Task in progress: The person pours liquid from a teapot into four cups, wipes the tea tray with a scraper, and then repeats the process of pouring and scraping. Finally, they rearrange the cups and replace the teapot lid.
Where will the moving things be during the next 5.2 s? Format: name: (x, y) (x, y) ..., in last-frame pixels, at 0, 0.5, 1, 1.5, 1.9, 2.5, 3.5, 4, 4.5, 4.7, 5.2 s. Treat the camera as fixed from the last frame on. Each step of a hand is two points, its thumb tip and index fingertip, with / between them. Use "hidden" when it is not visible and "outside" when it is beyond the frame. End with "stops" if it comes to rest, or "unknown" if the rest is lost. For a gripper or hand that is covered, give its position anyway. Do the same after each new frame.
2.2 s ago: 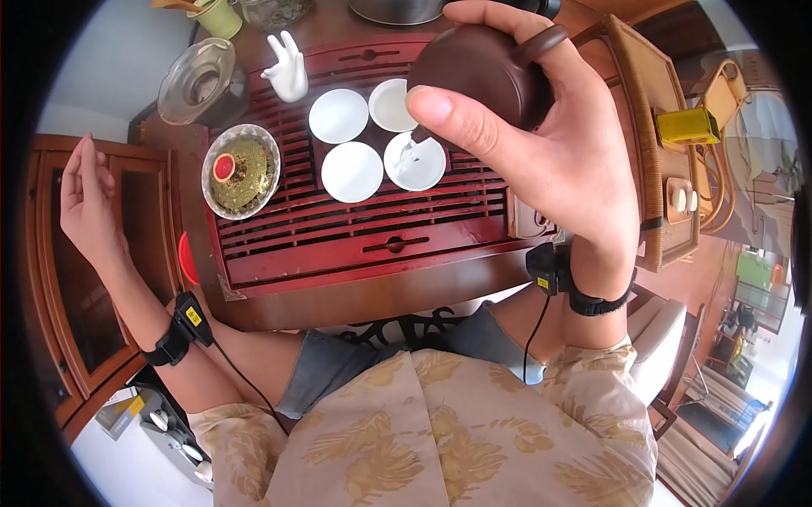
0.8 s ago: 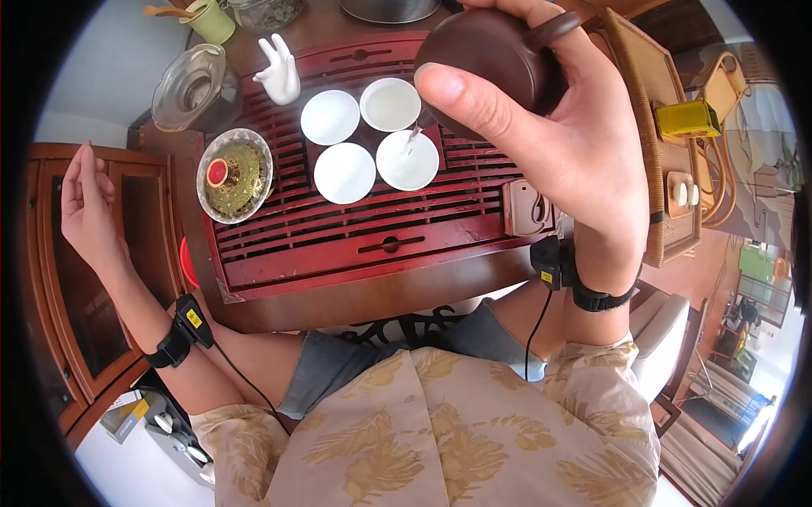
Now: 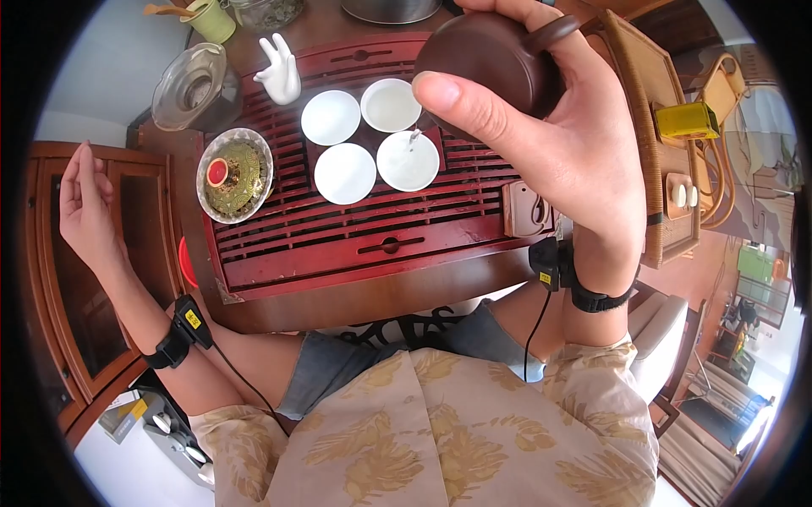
brown clay teapot: (488, 71) (486, 71) (418, 89) (387, 103) (388, 97) (388, 97) (391, 96) (385, 98) stops
right hand: (390, 91)/(461, 0) (397, 97)/outside (374, 128)/(403, 17) (348, 125)/(382, 23) (339, 120)/(385, 15) (342, 117)/(386, 14) (346, 116)/(386, 16) (344, 120)/(380, 16) (349, 121)/(378, 18) (348, 120)/(378, 16) (342, 148)/(371, 23)

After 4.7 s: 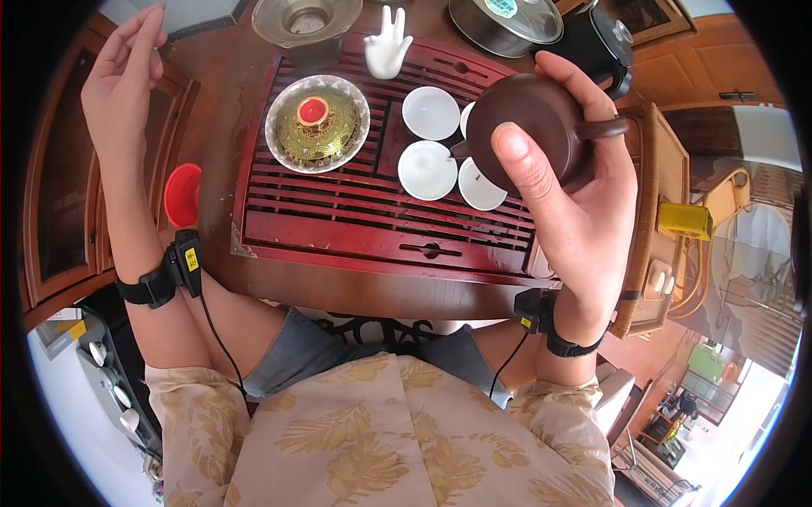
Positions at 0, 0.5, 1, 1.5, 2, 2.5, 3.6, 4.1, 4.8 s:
brown clay teapot: (528, 134) (521, 131) (515, 131) (521, 77) (519, 84) (524, 73) (526, 63) (523, 63) hidden
right hand: (497, 135)/(545, 63) (469, 153)/(537, 65) (471, 143)/(532, 64) (474, 79)/(537, 26) (503, 71)/(544, 23) (507, 65)/(546, 7) (501, 27)/outside (500, 37)/outside unknown

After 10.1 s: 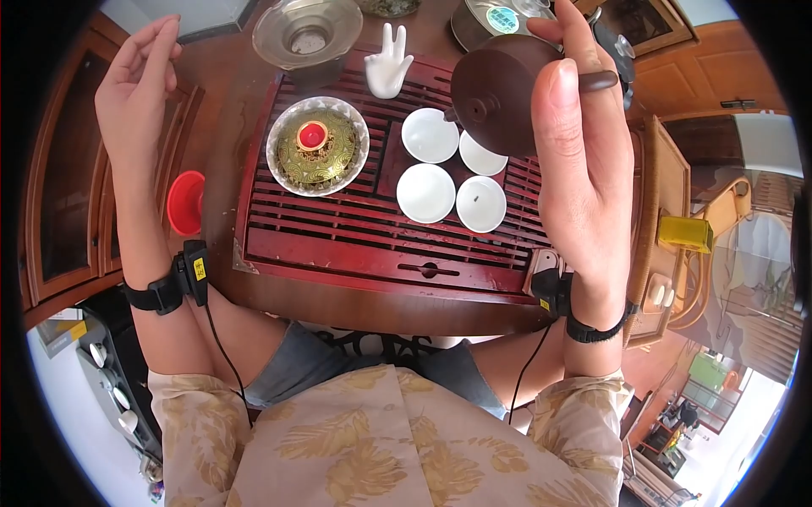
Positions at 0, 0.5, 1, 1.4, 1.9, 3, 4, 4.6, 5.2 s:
brown clay teapot: hidden hidden hidden (524, 87) (503, 97) (499, 86) (485, 96) (549, 103) (550, 124)
left hand: (172, 33)/(176, 18) (173, 33)/(176, 20) (172, 33)/(176, 19) (172, 30)/(175, 18) (162, 33)/(166, 21) (144, 30)/(153, 30) (146, 30)/(155, 30) (157, 31)/(163, 18) (166, 29)/(171, 17)

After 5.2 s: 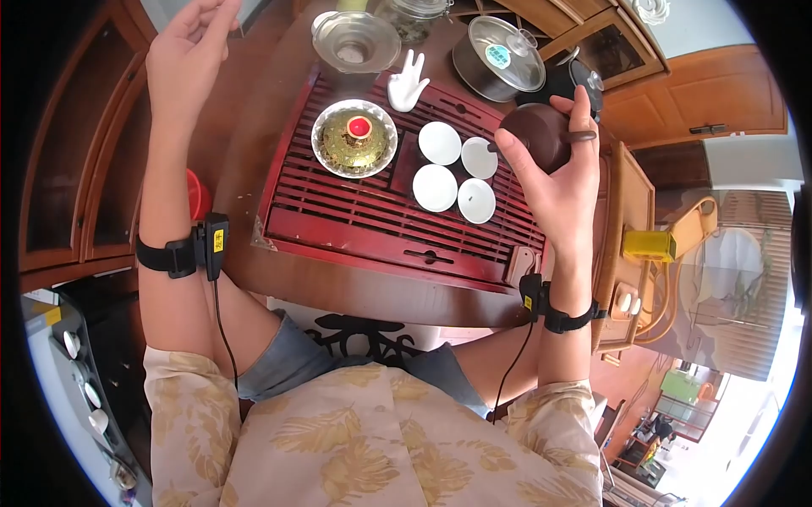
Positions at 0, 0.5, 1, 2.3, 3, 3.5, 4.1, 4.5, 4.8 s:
brown clay teapot: (534, 138) (538, 183) (530, 184) (498, 121) (509, 112) (483, 119) (586, 197) (563, 199) (562, 203)
right hand: (498, 140)/(578, 88) (502, 187)/(589, 124) (497, 189)/(582, 120) (460, 122)/(554, 60) (469, 107)/(574, 52) (447, 118)/(534, 59) (598, 181)/(595, 170) (566, 185)/(569, 175) (581, 189)/(571, 182)

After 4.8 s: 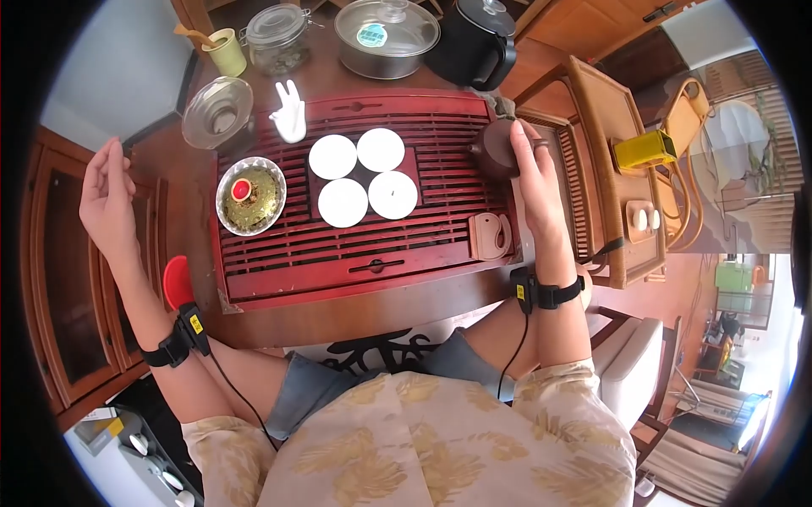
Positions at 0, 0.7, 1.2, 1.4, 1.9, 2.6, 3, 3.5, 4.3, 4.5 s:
brown clay teapot: (501, 151) (482, 146) stops
flat brown tea tray scraper: (490, 236) (490, 236) (490, 236) (490, 236) (489, 234) (435, 221) (494, 211) (475, 207) (355, 225) (352, 263)
left hand: (117, 151)/(117, 139) (120, 147)/(119, 138) (118, 146)/(118, 138) (116, 148)/(115, 139) (116, 149)/(116, 139) (112, 151)/(113, 140) (114, 149)/(114, 137) (111, 148)/(111, 139) (323, 250)/(324, 224) (333, 286)/(333, 273)
right hand: (517, 126)/(514, 122) (525, 135)/(508, 134) (518, 140)/(519, 146) (523, 146)/(525, 149) (480, 256)/(511, 207) (436, 230)/(450, 192) (491, 215)/(507, 185) (475, 214)/(490, 181) (426, 214)/(425, 173) (481, 161)/(478, 141)

